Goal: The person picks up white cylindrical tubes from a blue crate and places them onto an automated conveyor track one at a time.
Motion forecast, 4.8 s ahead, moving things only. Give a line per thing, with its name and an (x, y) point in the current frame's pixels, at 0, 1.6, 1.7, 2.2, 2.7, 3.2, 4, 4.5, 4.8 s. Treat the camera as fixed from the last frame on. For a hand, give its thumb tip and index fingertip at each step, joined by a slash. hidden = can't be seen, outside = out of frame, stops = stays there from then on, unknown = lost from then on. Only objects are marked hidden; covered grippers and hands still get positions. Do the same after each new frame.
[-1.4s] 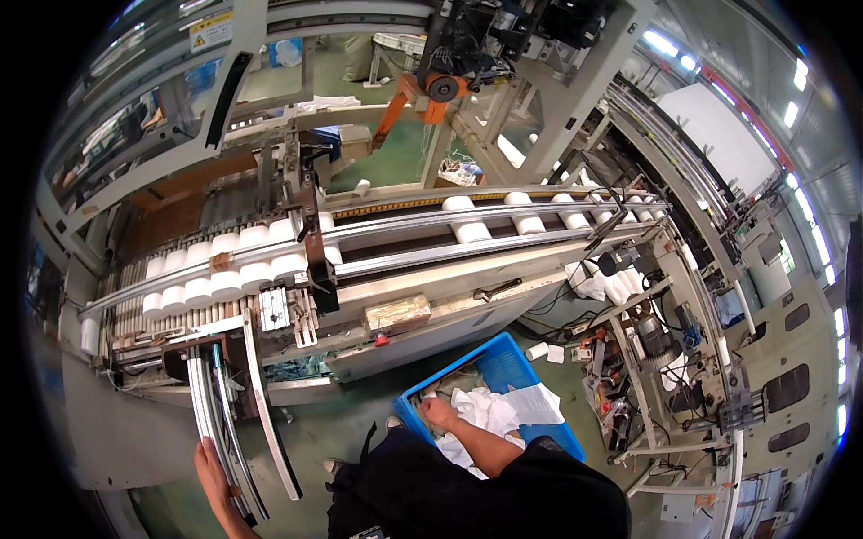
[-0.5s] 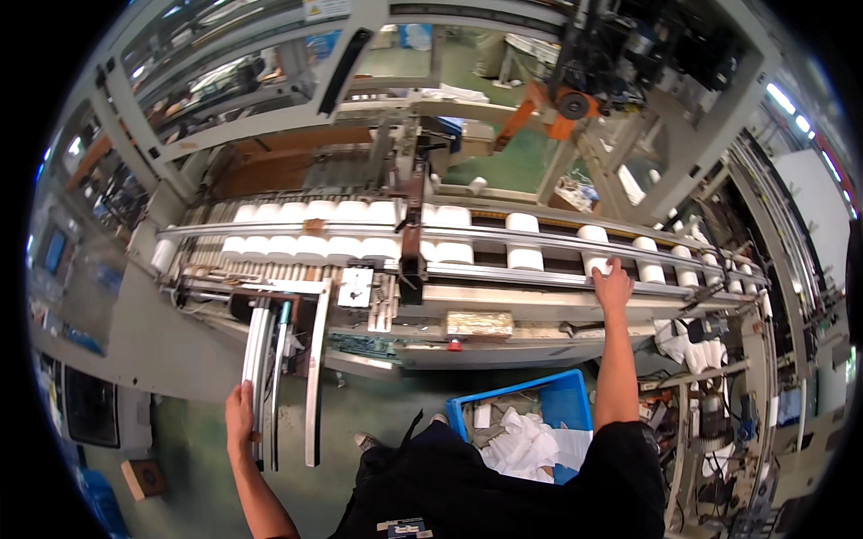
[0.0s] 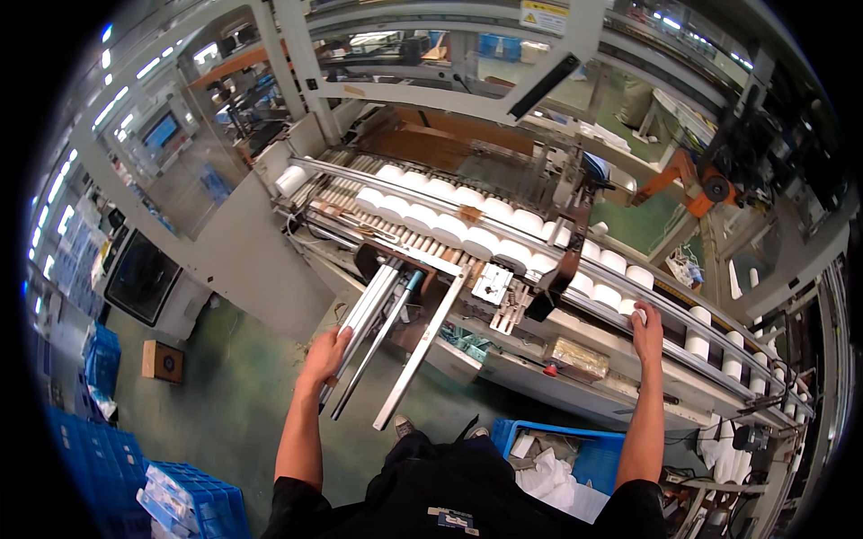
left hand: (347, 330)/(344, 337) (333, 322)/(328, 323) (332, 321)/(328, 323) (336, 316)/(333, 317) (328, 323)/(323, 323) (329, 324)/(329, 327) (358, 323)/(347, 330) (344, 330)/(334, 337) (339, 329)/(333, 337)
right hand: (636, 316)/(640, 306) (498, 429)/(494, 425) (500, 426)/(496, 423) (501, 429)/(498, 426) (516, 426)/(512, 422) (671, 388)/(677, 385) (711, 370)/(715, 371) (689, 370)/(693, 377) (683, 346)/(691, 345)

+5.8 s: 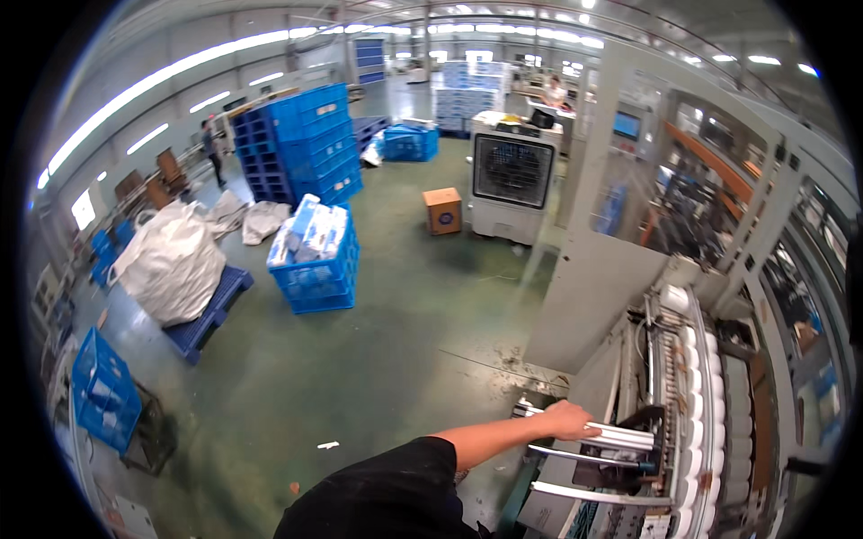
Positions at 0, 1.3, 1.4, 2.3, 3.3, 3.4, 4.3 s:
left hand: (598, 432)/(581, 425) (585, 419)/(564, 415) (585, 418)/(564, 414) (585, 405)/(567, 399) (580, 395)/(567, 388) (581, 400)/(566, 392) (591, 387)/(575, 380)

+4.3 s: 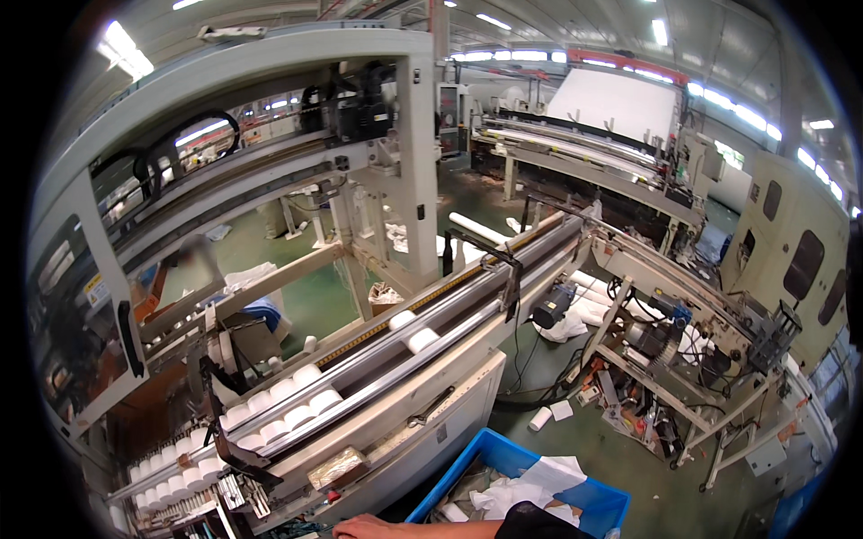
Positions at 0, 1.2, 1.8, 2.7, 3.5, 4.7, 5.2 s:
right hand: (340, 538)/(338, 535) (359, 525)/(354, 521) (325, 402)/(328, 389) (413, 536)/(413, 533) (457, 525)/(465, 526) outside outside

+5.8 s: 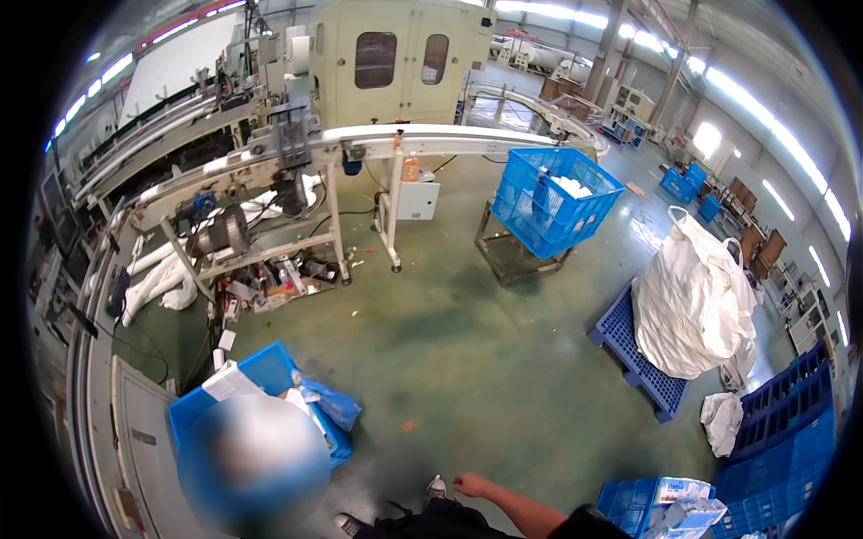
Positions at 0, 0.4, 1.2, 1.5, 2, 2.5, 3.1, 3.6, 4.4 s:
white paper roll: hidden hidden hidden hidden (515, 228) (530, 175) (477, 130) (475, 145) hidden
white paper roll: hidden hidden hidden (570, 206) (570, 216) (585, 195) (509, 136) (493, 145) hidden
white paper roll: hidden hidden hidden (541, 180) (541, 180) hidden hidden hidden (546, 208)
left hand: (321, 534)/outside (384, 403)/(382, 407) (490, 179)/(489, 182) (526, 174)/(523, 173) (512, 222)/(514, 222) (540, 177)/(545, 173) (473, 129)/(465, 126) (464, 144)/(461, 139) (536, 204)/(544, 203)
right hand: (452, 485)/(454, 483) (516, 396)/(515, 394) (588, 203)/(591, 202) (565, 210)/(574, 202) (554, 219)/(566, 213) (592, 197)/(599, 202) (522, 138)/(522, 136) (514, 141)/(511, 138) (553, 226)/(549, 238)

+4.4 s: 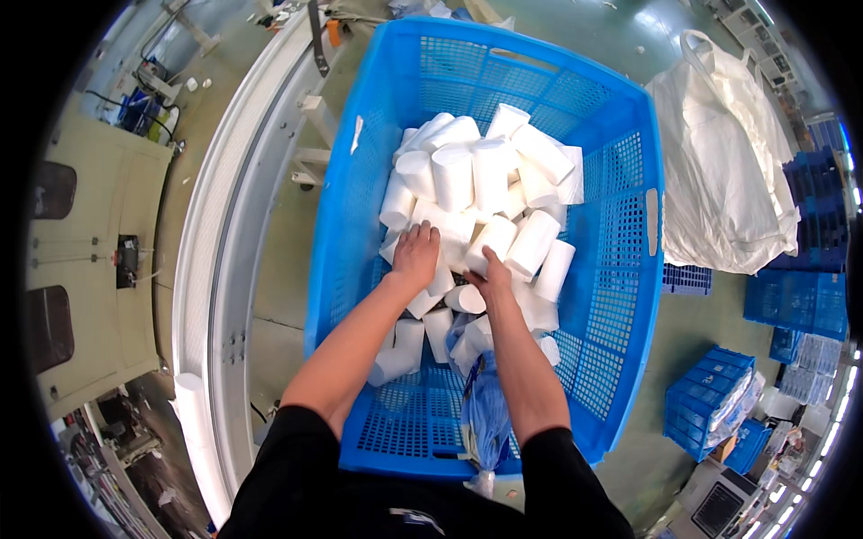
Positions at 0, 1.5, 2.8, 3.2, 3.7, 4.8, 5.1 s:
white paper roll: (442, 224) (234, 455) hidden hidden hidden hidden hidden
white paper roll: (491, 244) (240, 317) hidden hidden hidden hidden hidden
white paper roll: hidden hidden (535, 238) (479, 222) (318, 247) (234, 535) (234, 535)
white paper roll: hidden hidden (451, 151) (549, 193) (561, 226) (220, 498) (220, 498)
left hand: (424, 256)/(434, 231) (225, 384)/(194, 385) (457, 178)/(477, 167) (449, 168)/(473, 154) (344, 285)/(314, 212) (289, 503)/(262, 519) (311, 511)/(291, 522)
right hand: (485, 246)/(485, 254) (217, 222)/(222, 210) (487, 243)/(526, 237) (538, 280)/(528, 249) (546, 302)/(514, 227) (221, 418)/(199, 415) (256, 449)/(241, 445)

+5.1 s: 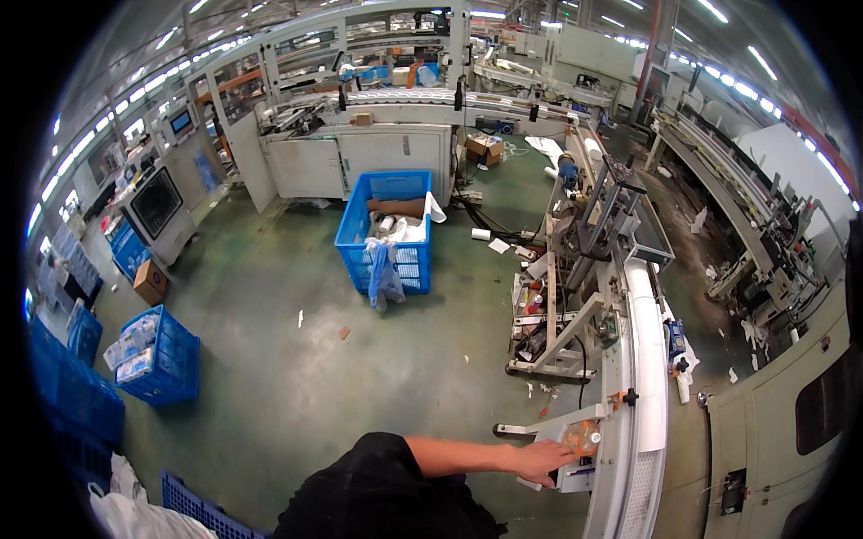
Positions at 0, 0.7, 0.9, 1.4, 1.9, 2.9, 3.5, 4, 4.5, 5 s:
white paper roll: hidden outside outside outside hidden (663, 469) hidden hidden hidden hidden
white paper roll: hidden hidden outside outside hidden (642, 501) hidden hidden hidden hidden
white paper roll: hidden outside outside outside outside outside outside outside outside (652, 467)
left hand: (546, 482)/(575, 452) outside outside outside outside (666, 487)/(683, 478) outside outside outside (651, 446)/(658, 466)

